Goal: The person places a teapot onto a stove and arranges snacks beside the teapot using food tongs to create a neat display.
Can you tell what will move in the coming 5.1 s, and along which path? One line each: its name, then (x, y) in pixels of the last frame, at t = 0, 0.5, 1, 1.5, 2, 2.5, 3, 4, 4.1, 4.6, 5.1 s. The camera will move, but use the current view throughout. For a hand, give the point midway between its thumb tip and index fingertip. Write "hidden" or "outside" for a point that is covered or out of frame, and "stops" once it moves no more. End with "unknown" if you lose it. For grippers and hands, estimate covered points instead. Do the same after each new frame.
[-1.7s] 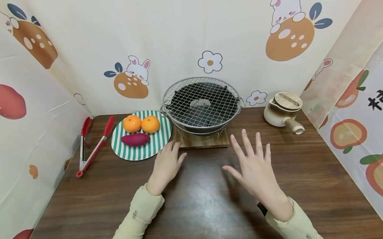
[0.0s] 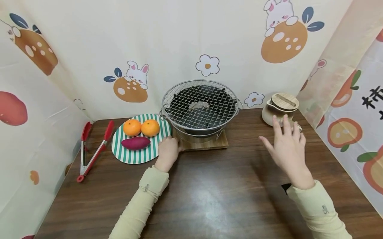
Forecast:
ceramic teapot with wooden lid: (279, 110) (279, 110) (279, 110) (279, 110) (279, 110) (279, 111) (279, 111) (259, 74) (250, 73) (223, 76) (218, 80)
right hand: (269, 126) (286, 117) (288, 115) (291, 114) (293, 115) (292, 119) (290, 124) (275, 88) (268, 86) (241, 85) (234, 88)

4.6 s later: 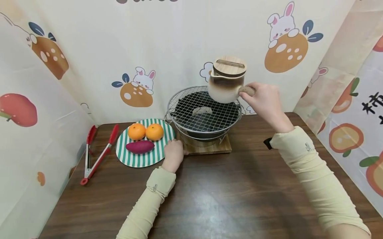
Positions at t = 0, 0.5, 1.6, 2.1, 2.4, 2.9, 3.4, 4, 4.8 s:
ceramic teapot with wooden lid: (227, 81) (222, 85) stops
left hand: (184, 151) (184, 151) (184, 151) (184, 151) (184, 152) (185, 151) (182, 150) (121, 150) (93, 160)
right hand: (244, 90) (238, 93) (237, 89) (255, 101) (247, 122) (231, 139) (222, 143) stops

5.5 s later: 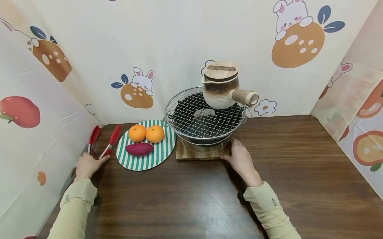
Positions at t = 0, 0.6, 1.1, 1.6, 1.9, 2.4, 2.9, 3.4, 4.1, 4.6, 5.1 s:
red and steel food tongs: (98, 151) (96, 152) (98, 151) (104, 153) (110, 158) (117, 163) (119, 165) (118, 165) (116, 147) (128, 120) (154, 107)
purple sweet potato: (139, 149) (139, 149) (139, 149) (139, 149) (139, 149) (139, 149) (136, 152) (135, 151) (131, 132) (143, 104) (168, 94)
left hand: (97, 159) (94, 160) (95, 158) (101, 162) (105, 165) (110, 171) (112, 174) (111, 173) (108, 156) (119, 125) (143, 112)

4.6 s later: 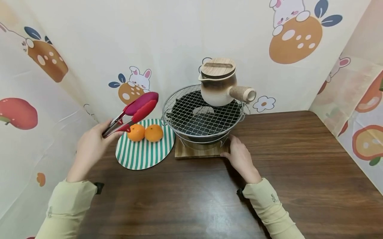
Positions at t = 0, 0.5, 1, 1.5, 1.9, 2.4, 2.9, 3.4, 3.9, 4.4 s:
red and steel food tongs: (124, 119) (149, 107) (158, 103) (162, 102) (163, 102) (163, 102) (150, 100) (114, 127) (111, 139) (110, 142)
purple sweet potato: (141, 103) (165, 93) (176, 91) (180, 93) stops
left hand: (117, 125) (141, 111) (151, 107) (155, 103) (156, 102) (157, 103) (142, 105) (108, 133) (104, 147) (102, 150)

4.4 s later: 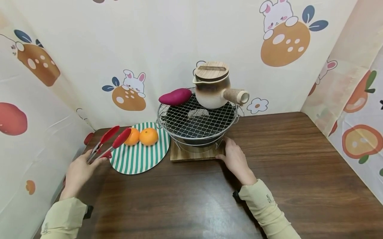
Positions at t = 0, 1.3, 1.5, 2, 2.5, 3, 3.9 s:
red and steel food tongs: (104, 146) (110, 152) (112, 154) (112, 153) (110, 152) (110, 148) (111, 139)
orange tangerine: (132, 137) (132, 137) (132, 137) (128, 137) (127, 136) (127, 132) (130, 120)
left hand: (96, 154) (103, 159) (103, 160) (103, 160) (102, 159) (101, 156) (102, 145)

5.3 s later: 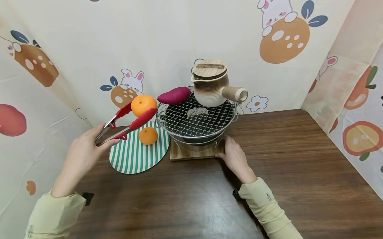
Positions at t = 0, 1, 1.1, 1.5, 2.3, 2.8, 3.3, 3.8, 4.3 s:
red and steel food tongs: (120, 126) (140, 120) (142, 120) (150, 119) (158, 118) (159, 120) (157, 123) (158, 120) (151, 115)
orange tangerine: (144, 106) (166, 104) (168, 104) (175, 105) (184, 104) stops
left hand: (111, 132) (131, 127) (133, 126) (141, 125) (148, 122) (148, 124) (147, 127) (146, 125) (140, 120)

